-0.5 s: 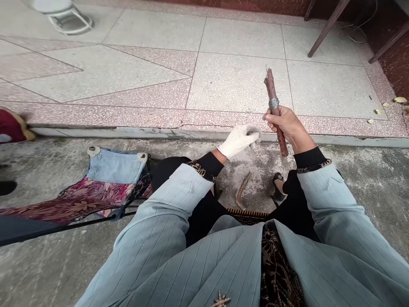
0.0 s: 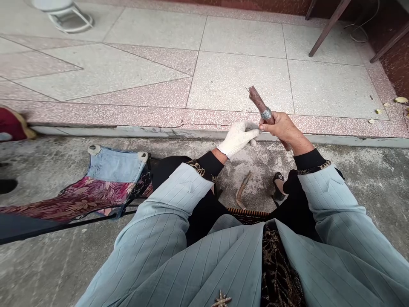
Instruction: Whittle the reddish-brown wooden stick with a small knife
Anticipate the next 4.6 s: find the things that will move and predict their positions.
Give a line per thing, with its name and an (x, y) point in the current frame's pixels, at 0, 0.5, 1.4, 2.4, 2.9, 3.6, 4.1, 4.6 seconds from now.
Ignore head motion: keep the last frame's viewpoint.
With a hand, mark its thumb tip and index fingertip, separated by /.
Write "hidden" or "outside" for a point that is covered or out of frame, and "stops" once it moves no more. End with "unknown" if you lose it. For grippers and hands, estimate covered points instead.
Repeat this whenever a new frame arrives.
left hand: (260, 132)/(259, 133) (261, 135)/(260, 135) (256, 131)/(258, 131) (262, 146)/(261, 147) (254, 130)/(252, 130) (256, 128)/(259, 133) (260, 142)/(259, 146) (261, 141)/(261, 144)
right hand: (260, 128)/(263, 124) (258, 129)/(264, 124) (258, 122)/(267, 118) (260, 140)/(262, 133) (259, 124)/(264, 120) (257, 124)/(263, 119) (255, 136)/(261, 131) (257, 136)/(262, 131)

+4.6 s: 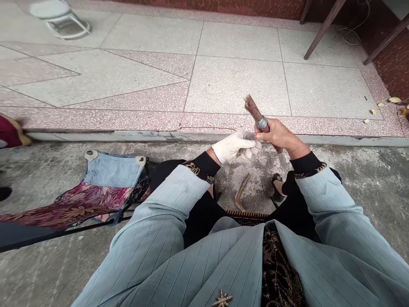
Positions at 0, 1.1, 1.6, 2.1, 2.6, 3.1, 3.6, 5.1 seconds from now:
reddish-brown wooden stick with wire coil: (263, 125) (268, 124) (277, 121) (276, 118) (275, 159) (278, 124) (278, 156) (262, 112)
left hand: (259, 143)/(259, 146) (249, 129)/(252, 127) (244, 133)/(245, 132) (252, 144)/(248, 143) (253, 147)/(253, 147) (253, 140)/(255, 144) (260, 161)/(258, 163) (244, 115)/(246, 122)
right hand: (254, 138)/(259, 133) (254, 124)/(261, 122) (265, 114)/(267, 114) (270, 115)/(270, 115) (271, 171)/(268, 169) (273, 123)/(272, 131) (272, 166)/(275, 166) (257, 107)/(259, 113)

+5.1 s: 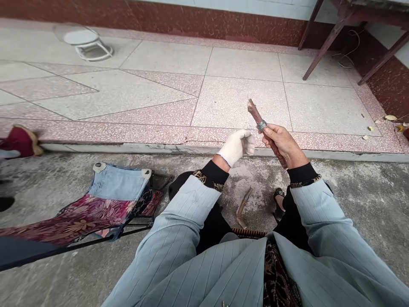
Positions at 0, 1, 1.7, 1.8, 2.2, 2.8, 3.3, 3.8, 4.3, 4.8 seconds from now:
reddish-brown wooden stick with wire coil: (267, 133) (269, 140) (273, 137) (273, 135) (283, 159) (284, 138) (282, 135) (276, 137) (271, 143) (267, 144)
left hand: (250, 133)/(251, 140) (249, 139)/(255, 136) (255, 137)/(255, 142) (259, 148)/(257, 152) (257, 162)/(257, 163) (264, 154)/(262, 160) (264, 152)/(264, 157) (264, 155)/(266, 158) (263, 150)/(262, 150) (255, 146)/(253, 146)
right hand: (263, 129)/(263, 133) (263, 125)/(260, 133) (269, 122)/(264, 128) (266, 128)/(265, 135) (261, 153)/(262, 154) (281, 136)/(283, 144) (280, 130)/(276, 136) (271, 128)/(269, 136) (264, 149)/(274, 148) (256, 144)/(266, 146)

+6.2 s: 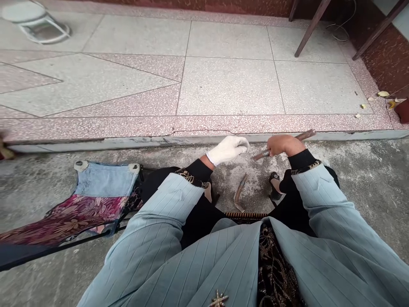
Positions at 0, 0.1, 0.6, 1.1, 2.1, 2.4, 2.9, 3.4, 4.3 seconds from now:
reddish-brown wooden stick with wire coil: (282, 146) (274, 156) (265, 119) (266, 118) (282, 141) (268, 144) (263, 133) (278, 156) (279, 146)
left hand: (244, 149)/(247, 150) (244, 149)/(247, 150) (244, 138)/(252, 136) (244, 137)/(247, 136) (250, 142)/(248, 146) (246, 134)/(244, 136) (252, 145)/(247, 150) (252, 157)/(247, 160) (251, 154)/(247, 157)
right hand: (270, 155)/(271, 146) (271, 161)/(270, 154) (260, 114)/(256, 121) (260, 109)/(257, 118) (266, 147)/(272, 147) (263, 150)/(265, 152) (259, 133)/(263, 140) (267, 163)/(271, 165) (261, 153)/(267, 154)

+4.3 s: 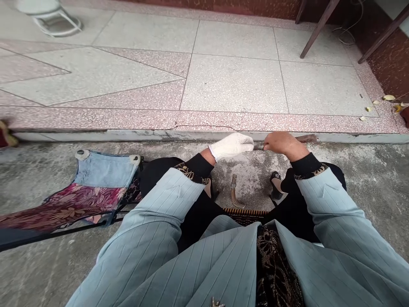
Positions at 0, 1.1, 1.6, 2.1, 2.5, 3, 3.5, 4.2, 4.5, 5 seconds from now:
reddish-brown wooden stick with wire coil: (282, 142) (279, 148) (277, 119) (280, 121) (283, 123) (282, 148) (280, 119) (269, 158) (268, 128) (284, 134)
left hand: (253, 148)/(249, 152) (249, 138)/(245, 144) (255, 143)/(252, 147) (258, 154)/(254, 156) (257, 141)/(254, 148) (255, 144)/(253, 148) (259, 138)/(254, 146) (259, 151)/(254, 153) (256, 130)/(252, 139) (257, 147)/(253, 151)
right hand: (263, 149)/(269, 150) (262, 150)/(263, 149) (272, 121)/(278, 129) unknown

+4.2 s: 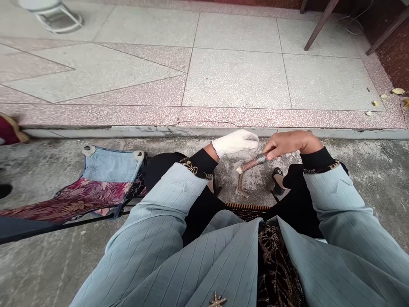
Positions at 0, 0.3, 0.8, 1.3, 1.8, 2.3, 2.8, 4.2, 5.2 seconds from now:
reddish-brown wooden stick with wire coil: (271, 153) (270, 122) (286, 129) (277, 126) (281, 126) (273, 147) (283, 119) (283, 131) (275, 116)
left hand: (261, 146)/(256, 149) (257, 125)/(254, 134) (259, 143)/(255, 147) (258, 130)/(254, 138) (258, 141)/(255, 144) (259, 141)/(255, 144) (262, 143)/(260, 148) (260, 145)/(255, 150) (259, 136)/(255, 141)
right hand: (268, 159)/(272, 161) (263, 125)/(270, 131) (270, 133)/(274, 133) (270, 132)/(271, 136) (267, 125)/(271, 128) (270, 154)/(272, 155) (269, 117)/(275, 122) (265, 130)/(270, 132) (268, 111)/(269, 121)

